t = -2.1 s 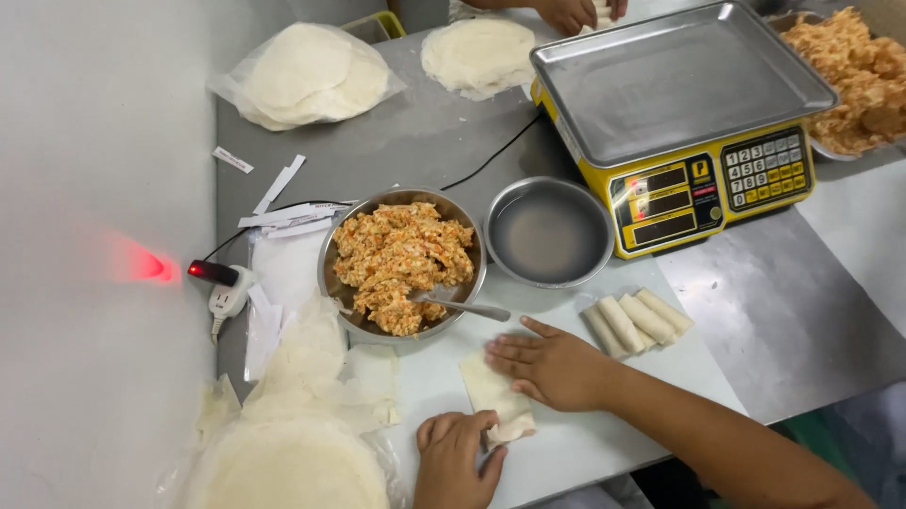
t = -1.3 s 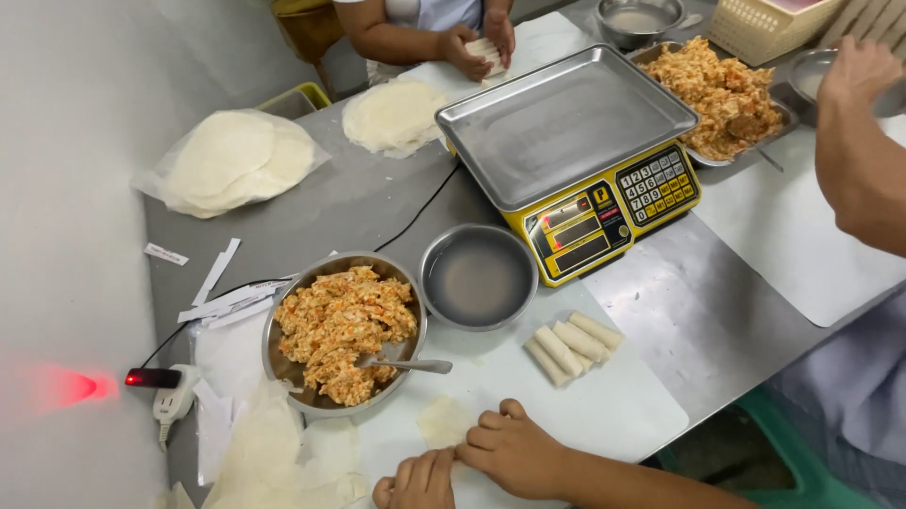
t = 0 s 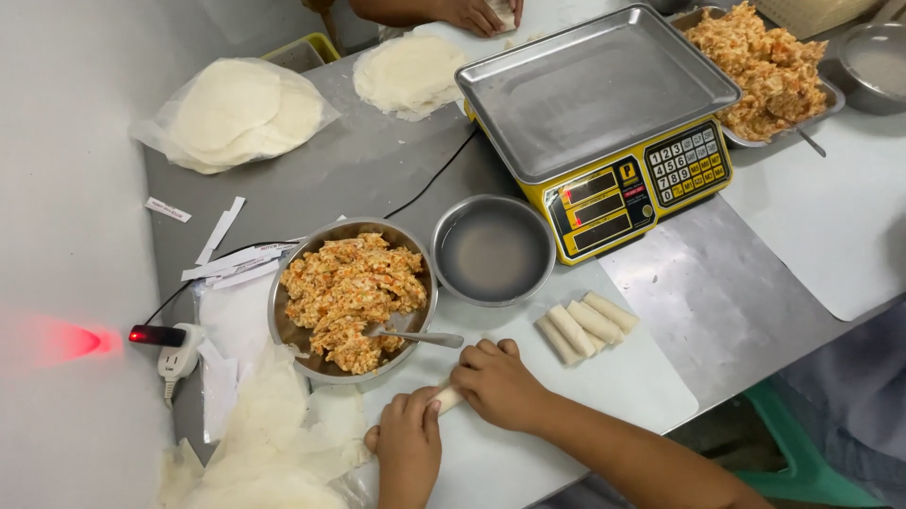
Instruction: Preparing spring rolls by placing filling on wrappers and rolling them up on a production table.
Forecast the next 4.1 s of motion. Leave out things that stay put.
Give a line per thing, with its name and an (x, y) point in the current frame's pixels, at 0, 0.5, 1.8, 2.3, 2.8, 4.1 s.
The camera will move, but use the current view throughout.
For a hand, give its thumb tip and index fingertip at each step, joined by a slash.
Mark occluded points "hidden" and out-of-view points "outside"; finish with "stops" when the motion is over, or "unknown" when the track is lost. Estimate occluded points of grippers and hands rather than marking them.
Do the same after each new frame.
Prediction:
spring roll: (446, 399) (441, 389) (624, 310) (609, 311) stops
thin round spring roll wrapper: hidden hidden hidden hidden outside (480, 450)
right hand: (458, 384)/(462, 389) (455, 386)/(446, 378) (635, 325)/(632, 317) (639, 316)/(627, 304) (569, 444)/(547, 408) (556, 484)/(534, 468)

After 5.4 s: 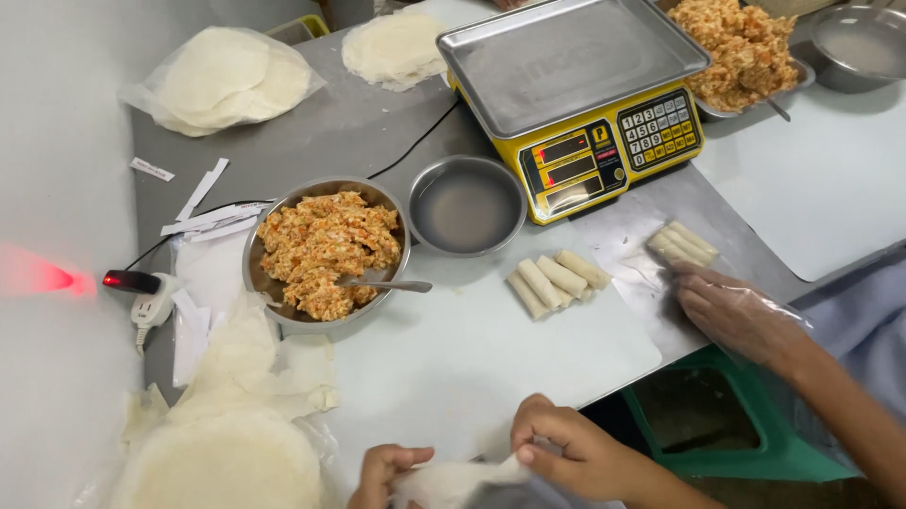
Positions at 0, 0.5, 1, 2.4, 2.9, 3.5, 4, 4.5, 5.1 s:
thin round spring roll wrapper: (456, 481) (500, 459) (490, 492) (447, 388) stops
right hand: (521, 449)/(522, 459) (784, 357)/(739, 333) (506, 495)/(502, 499) (466, 252)/(469, 229) (414, 399)/(393, 359) (426, 347)/(410, 320) (411, 368)/(401, 323) (416, 350)/(399, 320) (429, 351)/(411, 321)

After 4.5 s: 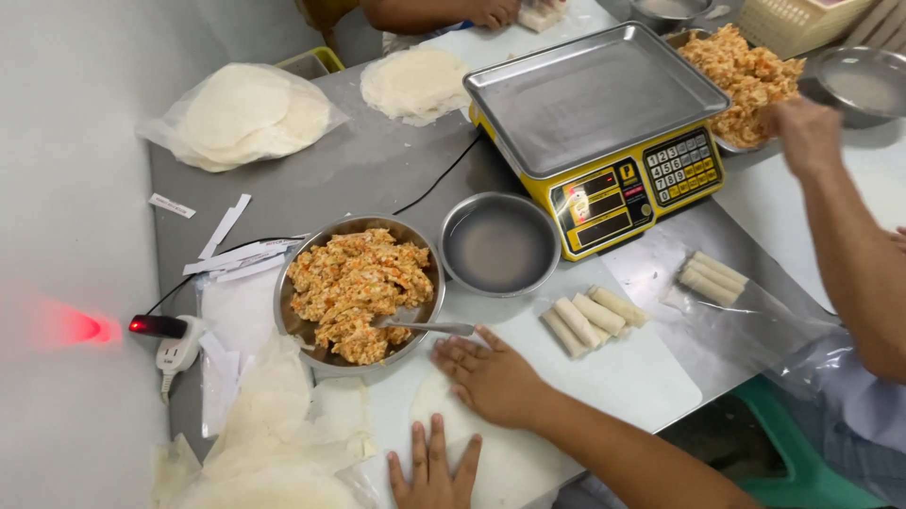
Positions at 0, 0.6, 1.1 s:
right hand: (452, 386)/(432, 354) (466, 387)/(444, 355) (442, 425)/(419, 390)

